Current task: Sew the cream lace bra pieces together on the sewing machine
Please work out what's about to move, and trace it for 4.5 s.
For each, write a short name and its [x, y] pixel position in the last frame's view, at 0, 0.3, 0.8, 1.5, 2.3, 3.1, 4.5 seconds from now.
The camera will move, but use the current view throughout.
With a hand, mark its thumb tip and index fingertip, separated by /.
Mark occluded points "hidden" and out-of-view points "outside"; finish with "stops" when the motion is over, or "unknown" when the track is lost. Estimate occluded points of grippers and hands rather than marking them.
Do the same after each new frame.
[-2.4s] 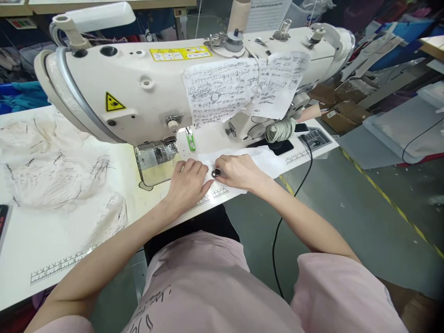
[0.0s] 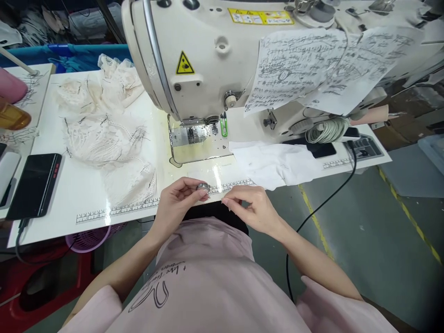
small metal bobbin case: [203, 188] [212, 195] [212, 202] [208, 196] [211, 188] [210, 186] [224, 212]
left hand: [207, 191]/[203, 186] [215, 200]/[215, 194] [215, 205]/[219, 201] [209, 198]/[214, 193] [208, 192]/[217, 179] [207, 189]/[213, 178] [220, 213]/[229, 210]
right hand: [225, 198]/[224, 208] [225, 191]/[220, 198] [223, 177]/[224, 184] [239, 186]/[242, 195] [232, 191]/[234, 203] [221, 185]/[225, 194] [220, 193]/[223, 201]

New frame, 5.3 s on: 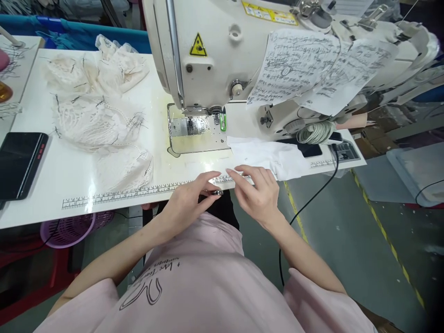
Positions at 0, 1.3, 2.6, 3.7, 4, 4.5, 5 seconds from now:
left hand: [216, 196]/[221, 176] [208, 194]/[217, 179] [216, 195]/[223, 181] [218, 193]/[224, 180] [213, 192]/[223, 178] [212, 189]/[223, 174] [218, 190]/[223, 178]
right hand: [240, 180]/[229, 172] [219, 194]/[219, 198] [219, 193]/[220, 194] [224, 192]/[219, 191] [229, 191]/[223, 192] [235, 189]/[231, 193] [231, 188]/[225, 190]

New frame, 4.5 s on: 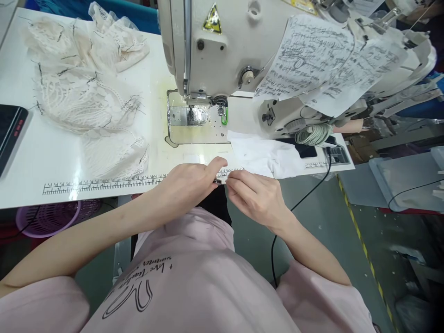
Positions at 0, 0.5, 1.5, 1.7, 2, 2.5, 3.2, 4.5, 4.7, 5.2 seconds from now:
left hand: [212, 181]/[223, 167] [218, 182]/[223, 171] [220, 182]/[225, 171] [220, 183]/[225, 171] [216, 182]/[225, 170] [216, 180]/[226, 168] [218, 182]/[227, 168] [223, 183]/[219, 171] [220, 181]/[220, 175] [211, 177]/[222, 174]
right hand: [235, 183]/[230, 186] [232, 182]/[225, 184] [232, 181]/[227, 181] [232, 180]/[227, 182] [232, 180]/[227, 181] [235, 181]/[232, 182] [232, 181]/[229, 185] [223, 180]/[223, 177] [224, 182]/[225, 176] [226, 174]/[223, 172]

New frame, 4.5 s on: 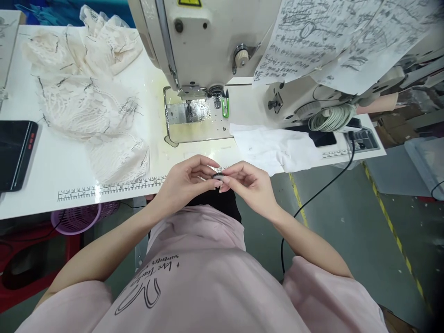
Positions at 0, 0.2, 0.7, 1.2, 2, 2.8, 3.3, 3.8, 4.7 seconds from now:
left hand: [223, 182]/[219, 170] [220, 181]/[219, 174] [210, 177]/[221, 174] [207, 178]/[220, 174] [207, 181]/[218, 176] [209, 181]/[217, 176] stops
right hand: [223, 179]/[224, 175] [225, 182]/[225, 175] [224, 174]/[222, 170] [221, 180]/[223, 175] [222, 177]/[222, 180] [219, 179]/[216, 169] [218, 177]/[215, 170] [218, 177]/[214, 169] [222, 179]/[217, 176]

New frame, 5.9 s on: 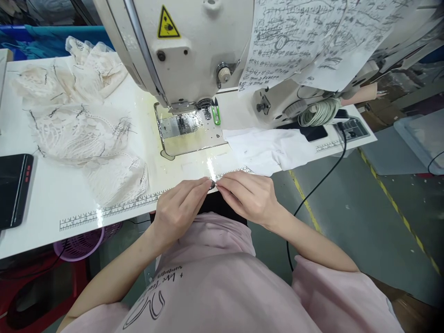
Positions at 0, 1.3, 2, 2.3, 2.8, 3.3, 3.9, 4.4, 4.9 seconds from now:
left hand: [205, 191]/[214, 185] [214, 194]/[215, 189] stops
right hand: [224, 187]/[217, 187] [220, 184]/[213, 186] [217, 188]/[208, 184] [218, 186]/[208, 184] [218, 185]/[210, 183] [218, 191]/[218, 188] [223, 187]/[224, 187] stops

